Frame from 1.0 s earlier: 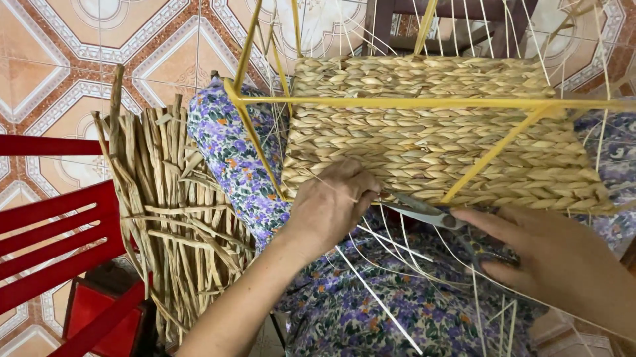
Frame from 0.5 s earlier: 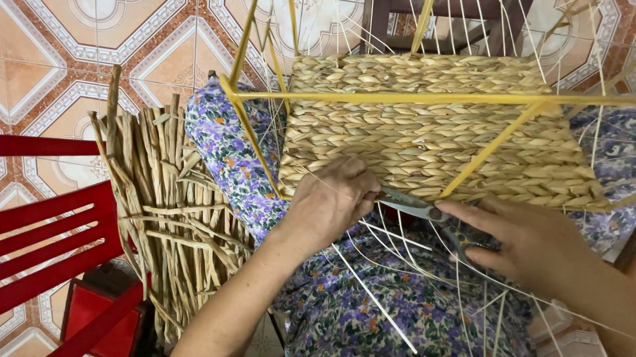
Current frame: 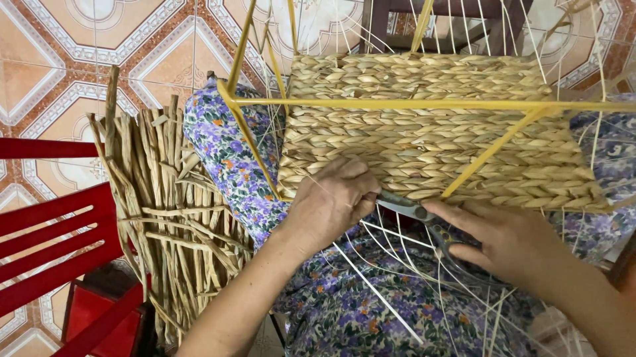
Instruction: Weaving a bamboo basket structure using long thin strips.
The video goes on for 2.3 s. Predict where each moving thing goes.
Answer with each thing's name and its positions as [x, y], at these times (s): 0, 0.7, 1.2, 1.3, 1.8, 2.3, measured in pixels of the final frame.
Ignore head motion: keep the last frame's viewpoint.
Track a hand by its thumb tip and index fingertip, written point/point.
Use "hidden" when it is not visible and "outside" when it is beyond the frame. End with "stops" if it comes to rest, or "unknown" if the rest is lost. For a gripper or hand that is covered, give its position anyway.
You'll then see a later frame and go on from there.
metal scissors with dark handles: [422, 213] [456, 214] [435, 221] [451, 221] [446, 220] [449, 209]
left hand: [370, 201]/[371, 191] [355, 186]/[354, 176] [344, 176]/[347, 180] [331, 194]/[338, 193] [318, 211]/[332, 190] [331, 194]/[332, 182]
right hand: [447, 255]/[425, 202] [480, 269]/[461, 203] [471, 262]/[439, 210] [484, 265]/[454, 214] [484, 266]/[446, 211] [485, 250]/[458, 205]

